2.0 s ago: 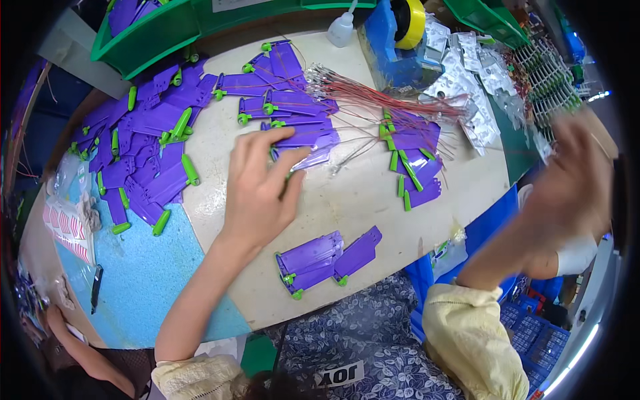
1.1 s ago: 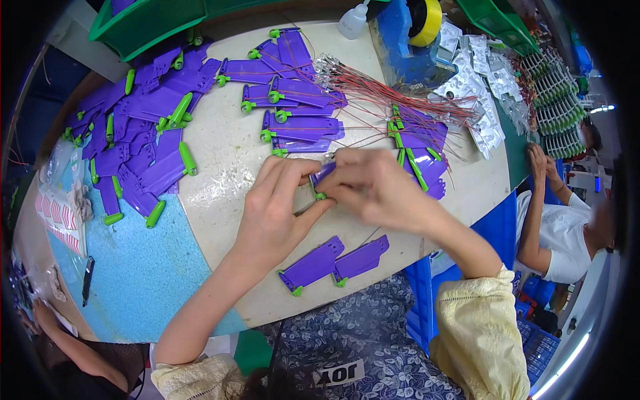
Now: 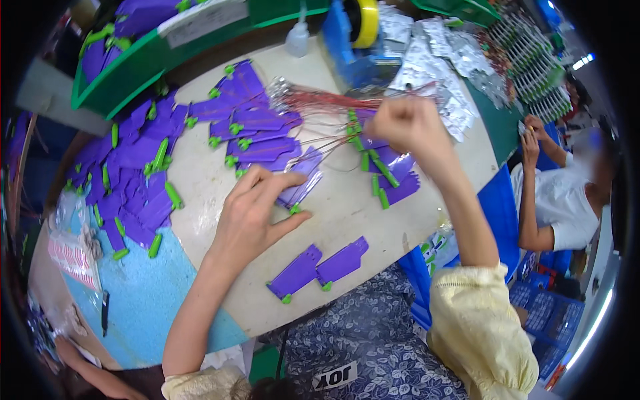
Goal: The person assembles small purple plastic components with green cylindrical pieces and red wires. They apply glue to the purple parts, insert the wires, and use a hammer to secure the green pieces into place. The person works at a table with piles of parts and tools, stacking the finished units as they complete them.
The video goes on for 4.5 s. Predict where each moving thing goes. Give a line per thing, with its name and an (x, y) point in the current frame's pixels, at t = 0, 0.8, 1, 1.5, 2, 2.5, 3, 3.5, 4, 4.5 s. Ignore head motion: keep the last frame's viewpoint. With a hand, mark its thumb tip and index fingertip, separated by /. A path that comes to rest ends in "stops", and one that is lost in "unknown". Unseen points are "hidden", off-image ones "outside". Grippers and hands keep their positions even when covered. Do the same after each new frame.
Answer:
purple wing with green tip: (301, 178) (297, 187) (289, 193) (276, 181) (268, 177) stops
purple wing with green tip: (294, 273) (294, 273) (294, 273) (294, 273) (298, 202) (305, 189) (304, 181) (301, 183) (302, 182) (294, 184)
left hand: (299, 216)/(292, 180) (292, 215)/(291, 187) (287, 229)/(281, 208) (275, 213)/(270, 201) (303, 221)/(291, 185) (303, 221)/(289, 200) (304, 221)/(293, 206) (305, 220)/(294, 187) (303, 220)/(302, 194) (294, 200)/(278, 180)
right hand: (365, 129)/(367, 135) (304, 163)/(302, 159) (301, 171)/(297, 163) (318, 151)/(314, 141) (305, 203)/(303, 197) (316, 196)/(314, 191) (383, 64)/(386, 61) (356, 144)/(354, 147) (320, 176)/(320, 166) (312, 160)/(316, 153)

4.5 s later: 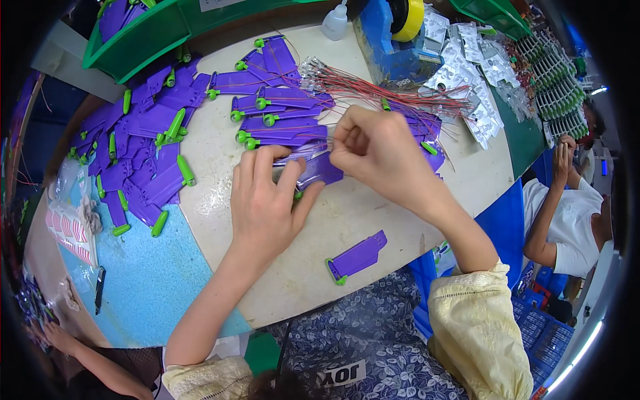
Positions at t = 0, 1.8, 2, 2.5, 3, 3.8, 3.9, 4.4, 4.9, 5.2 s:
purple wing with green tip: (318, 170) (307, 160) stops
purple wing with green tip: (357, 256) (331, 217) (331, 224) (324, 196) (337, 193) (332, 183) (334, 183) (335, 183) (331, 177) (324, 183)
left hand: (315, 187)/(301, 164) (327, 226)/(327, 214) (332, 230)/(330, 217) (323, 219)/(310, 177) (325, 220)/(317, 185) (330, 223)/(312, 212) (330, 224)/(310, 215) (331, 219)/(334, 164) (329, 217)/(335, 185) (281, 79)/(267, 42)
right hand: (340, 147)/(345, 140) (361, 217)/(360, 208) (357, 217)/(357, 209) (330, 205)/(323, 200) (334, 218)/(324, 211) (425, 53)/(426, 60) (431, 48)/(428, 62) (361, 203)/(347, 197) (386, 143)/(386, 130) (319, 44)/(356, 16)

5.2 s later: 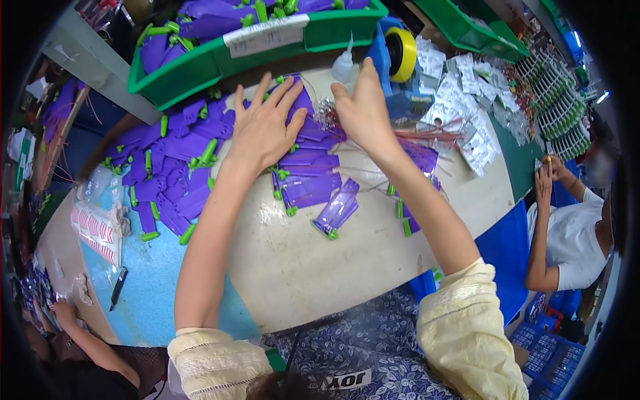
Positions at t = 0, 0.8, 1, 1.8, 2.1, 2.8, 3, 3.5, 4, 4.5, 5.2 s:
translucent glue bottle: (344, 68) (394, 191) (383, 185) (396, 189) (375, 198) (399, 195) (373, 200) (385, 199) (369, 197) (407, 194) (399, 204)
purple wing with green tip: (337, 209) (316, 178) (315, 175) (315, 171) (307, 138) stops
purple wing with green tip: hidden (329, 204) (329, 204) (329, 204) (308, 191) (305, 165) (305, 165) (305, 165) (305, 165) (305, 165) hidden
purple wing with green tip: hidden (304, 225) (304, 225) (304, 225) (304, 225) (295, 206) (301, 189) (301, 186) (288, 145) stops
purple wing with green tip: hidden (341, 203) (341, 203) (341, 203) (341, 203) (341, 203) (341, 203) (341, 203) (303, 188) (293, 165) (293, 165)
purple wing with green tip: hidden hidden hidden hidden hidden hidden (314, 227) (314, 227) (314, 227) (312, 208) (313, 196)
left hand: (304, 117)/(292, 84) (300, 195)/(302, 174) (306, 192)/(299, 156) (309, 208)/(306, 184) (291, 212)/(280, 201) (291, 234)/(288, 218) (297, 215)/(290, 190) (301, 216)/(291, 186) (294, 217)/(283, 204) (294, 222)/(289, 205) (317, 238)/(309, 216)
right hand: (336, 87)/(368, 61) (380, 195)/(381, 189) (363, 184)/(371, 178) (383, 186)/(384, 188) (357, 197)/(362, 191) (388, 188)/(385, 188) (357, 197)/(360, 193) (374, 195)/(376, 194) (356, 196)/(362, 191) (395, 190)/(393, 188) (387, 201)/(388, 203)

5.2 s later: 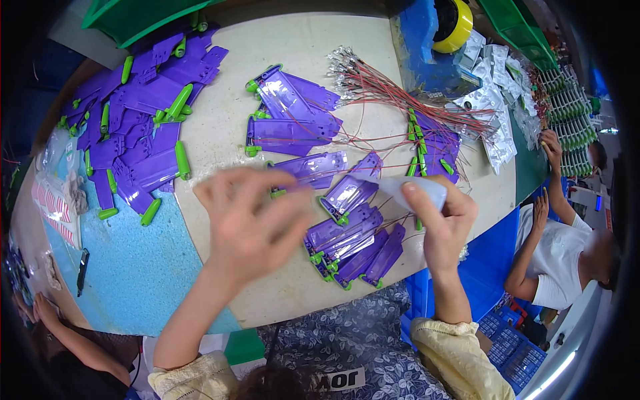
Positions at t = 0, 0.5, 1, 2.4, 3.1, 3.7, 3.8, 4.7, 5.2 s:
translucent glue bottle: (416, 192) (408, 193) (402, 219) (402, 252) (405, 265) (441, 277) (431, 284) (391, 301) (375, 290)
purple wing with green tip: (310, 171) (296, 143) (296, 143) hidden hidden hidden hidden hidden hidden
purple wing with green tip: (352, 188) (316, 181) (308, 165) (308, 165) hidden hidden hidden hidden hidden
purple wing with green tip: (342, 228) (342, 228) (319, 200) hidden hidden hidden hidden hidden hidden
purple wing with green tip: hidden hidden (350, 254) (330, 235) (320, 219) stops
purple wing with green tip: (361, 257) (361, 257) (361, 257) (361, 257) (341, 250) (335, 248) (321, 244) stops
purple wing with green tip: (384, 255) (384, 255) (384, 255) (384, 255) (384, 255) (375, 250) (350, 253) (339, 273) (339, 273)
left hand: (307, 221)/(302, 195) (290, 205)/(283, 193) (295, 222)/(286, 214) (305, 251)/(300, 239) (315, 264)/(309, 264) (359, 297)/(341, 280) (336, 282)/(326, 275) (252, 275)/(248, 267) (233, 259)/(231, 245)
right hand: (404, 188)/(402, 189) (384, 192)/(391, 188) (386, 215)/(389, 208) (386, 251)/(393, 240) (388, 265)/(396, 255) (431, 275)/(429, 269) (418, 284)/(420, 275) (372, 303)/(380, 291) (349, 291)/(364, 276)

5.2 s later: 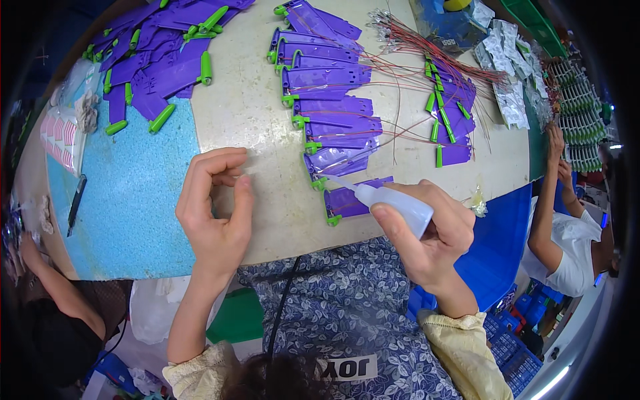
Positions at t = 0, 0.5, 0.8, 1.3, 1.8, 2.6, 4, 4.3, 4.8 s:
translucent glue bottle: (399, 209) (393, 165) (395, 142) (377, 114) (381, 96) (357, 74) (402, 16) (370, 23) (392, 20)
purple wing with green tip: (310, 23) (310, 23) (310, 23) (310, 23) (310, 23) (310, 23) (330, 28) (337, 33) (337, 33)
left hand: (240, 178)/(240, 158) (244, 166)/(244, 151) (246, 153)/(247, 139) (254, 127)/(258, 108) (260, 96)/(279, 79) (251, 99)/(265, 83) (270, 38)/(295, 23) (253, 62)/(277, 40) (275, 69)/(302, 48)
right hand: (370, 210)/(386, 192) (365, 165)/(382, 150) (364, 143)/(381, 129) (343, 117)/(362, 101) (348, 96)/(371, 82) (322, 78)/(347, 52) (371, 13)/(386, 11) (342, 21)/(358, 18) (372, 16)/(379, 19)

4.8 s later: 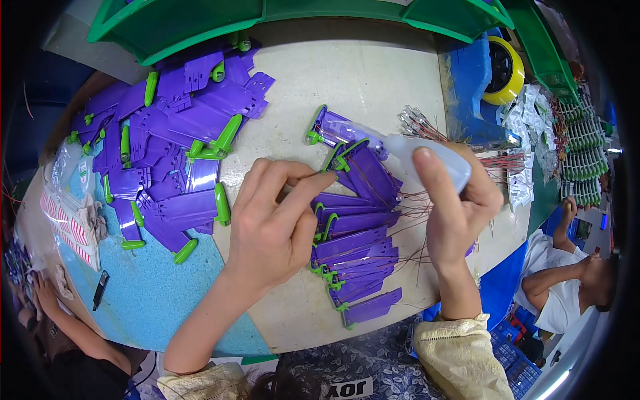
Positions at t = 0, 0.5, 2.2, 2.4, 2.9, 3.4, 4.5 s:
translucent glue bottle: (432, 162) (430, 216) (183, 346) (178, 363) (201, 359) (205, 354) (206, 365)
black utility knife: (100, 289) (100, 289) (100, 289) (100, 289) (163, 322) (194, 342) (173, 333)
left hand: (299, 202)/(327, 177) (260, 219)/(275, 197) (180, 347)/(169, 324) (164, 361)/(161, 342) (186, 352)/(200, 344) (189, 347)/(208, 341) (195, 359)/(210, 354)
right hand: (411, 156)/(416, 152) (403, 217)/(414, 198) (196, 349)/(176, 338) (128, 325)/(116, 319) (176, 328)/(162, 319) (209, 344)/(187, 334) (188, 330)/(168, 318)

